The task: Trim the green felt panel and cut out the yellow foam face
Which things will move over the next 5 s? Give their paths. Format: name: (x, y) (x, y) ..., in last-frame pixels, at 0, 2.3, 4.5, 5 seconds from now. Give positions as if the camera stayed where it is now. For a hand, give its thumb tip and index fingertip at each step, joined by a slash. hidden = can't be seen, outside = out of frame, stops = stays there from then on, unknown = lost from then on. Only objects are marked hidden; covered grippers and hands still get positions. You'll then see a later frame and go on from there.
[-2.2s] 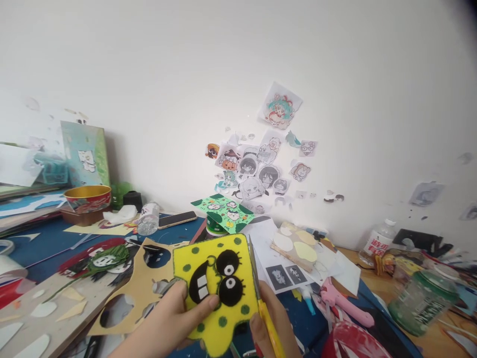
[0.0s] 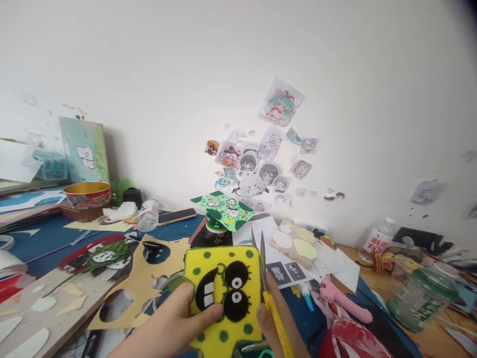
yellow foam SpongeBob face: (224, 293) (231, 294) (223, 313) (222, 305)
scissors with yellow and red handles: (267, 295) (279, 289) hidden hidden
left hand: (228, 299)/(212, 304) (254, 332)/(260, 302) (262, 326)/outside (255, 317)/outside
right hand: (261, 300)/(243, 275) (266, 280)/(274, 269) unknown

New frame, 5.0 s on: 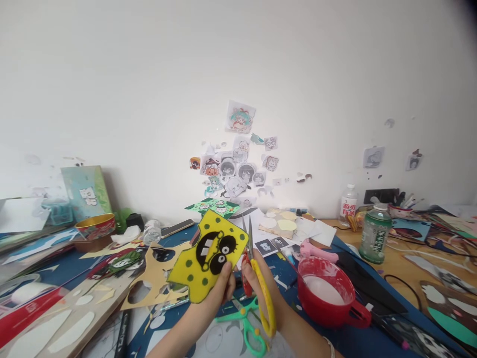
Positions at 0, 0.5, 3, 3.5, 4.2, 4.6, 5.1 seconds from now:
yellow foam SpongeBob face: (210, 256) (204, 245) (206, 235) (205, 236) (206, 237) stops
left hand: (233, 258)/(226, 304) (222, 254)/(220, 260) (217, 250)/(205, 281) (217, 248)/(201, 283) (218, 252)/(201, 283) (220, 252)/(205, 283) (222, 251)/(205, 283)

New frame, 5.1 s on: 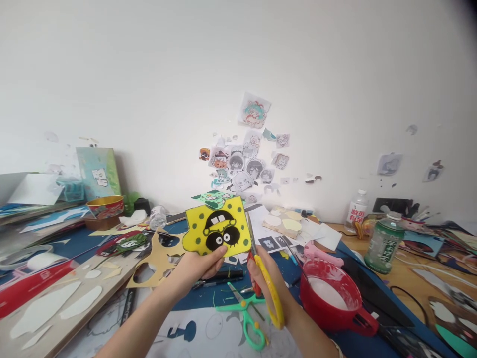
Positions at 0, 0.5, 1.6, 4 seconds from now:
left hand: (229, 242)/(211, 271) (229, 244)/(209, 272) (223, 236)/(207, 266) (224, 238)/(207, 261)

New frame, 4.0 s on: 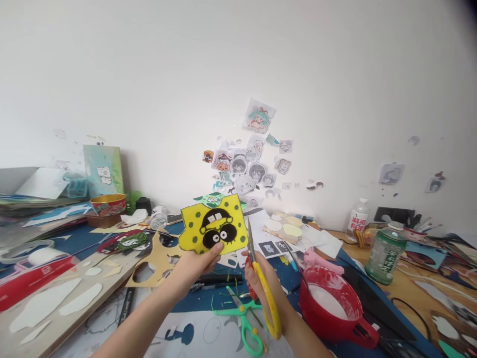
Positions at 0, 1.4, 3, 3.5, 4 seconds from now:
yellow foam SpongeBob face: (214, 227) (217, 230) (220, 233) (222, 235) (223, 236)
left hand: (226, 240)/(208, 263) (229, 244)/(212, 264) (231, 250)/(215, 270) (231, 250)/(214, 270) (233, 253)/(219, 268)

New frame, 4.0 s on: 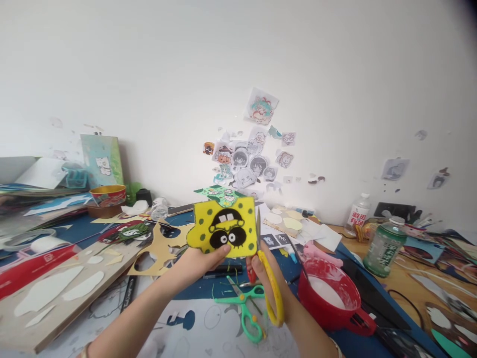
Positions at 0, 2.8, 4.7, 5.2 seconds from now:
yellow foam SpongeBob face: (224, 228) (227, 230) (233, 237) (233, 237)
left hand: (233, 244)/(219, 259) (236, 246)/(215, 271) (240, 256)/(225, 273) (240, 256)/(226, 272)

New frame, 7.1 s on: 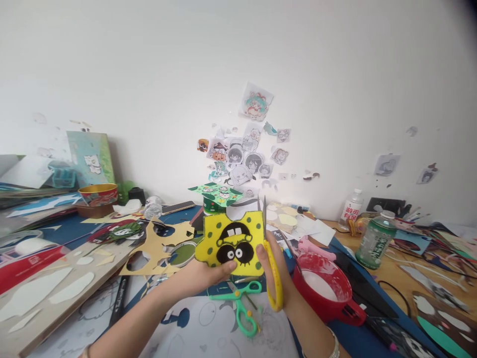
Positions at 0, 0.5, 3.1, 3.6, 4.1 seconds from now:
yellow foam SpongeBob face: (232, 244) (232, 245) (224, 234) (229, 229) (225, 225)
scissors with yellow and red handles: (268, 251) (270, 250) hidden (256, 247) (261, 245)
left hand: (240, 261)/(221, 279) (241, 262)/(224, 282) (222, 239)/(220, 246) (232, 246)/(229, 250) (228, 240)/(222, 258)

